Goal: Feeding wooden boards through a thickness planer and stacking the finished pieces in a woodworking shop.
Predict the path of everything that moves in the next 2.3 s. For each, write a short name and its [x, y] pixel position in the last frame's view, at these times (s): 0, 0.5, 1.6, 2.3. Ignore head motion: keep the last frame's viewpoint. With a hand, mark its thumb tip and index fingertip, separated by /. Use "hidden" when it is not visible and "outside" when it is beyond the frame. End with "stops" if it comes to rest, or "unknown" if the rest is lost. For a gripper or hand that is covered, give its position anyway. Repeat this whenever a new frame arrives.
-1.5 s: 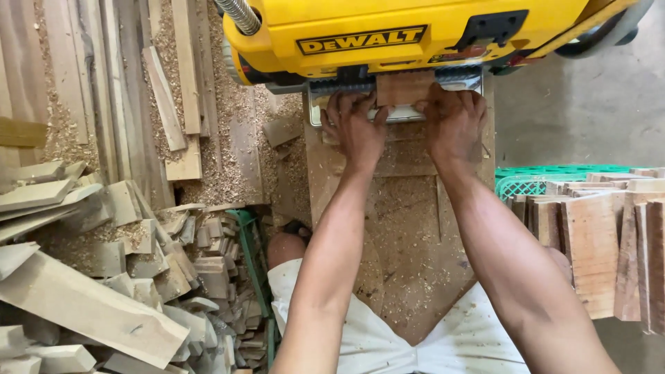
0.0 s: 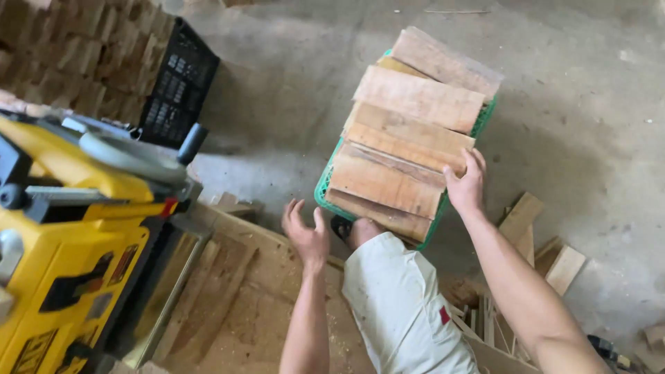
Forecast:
tan wooden board: [408, 138] [426, 131] [214, 354] outside
left hand: [318, 210]/[302, 202] [366, 142]/[346, 127] [252, 321]/[218, 319] [242, 348]/[194, 340]
right hand: [446, 168]/[463, 149] [449, 163]/[464, 156] [296, 320]/[287, 292] [246, 333]/[238, 310]

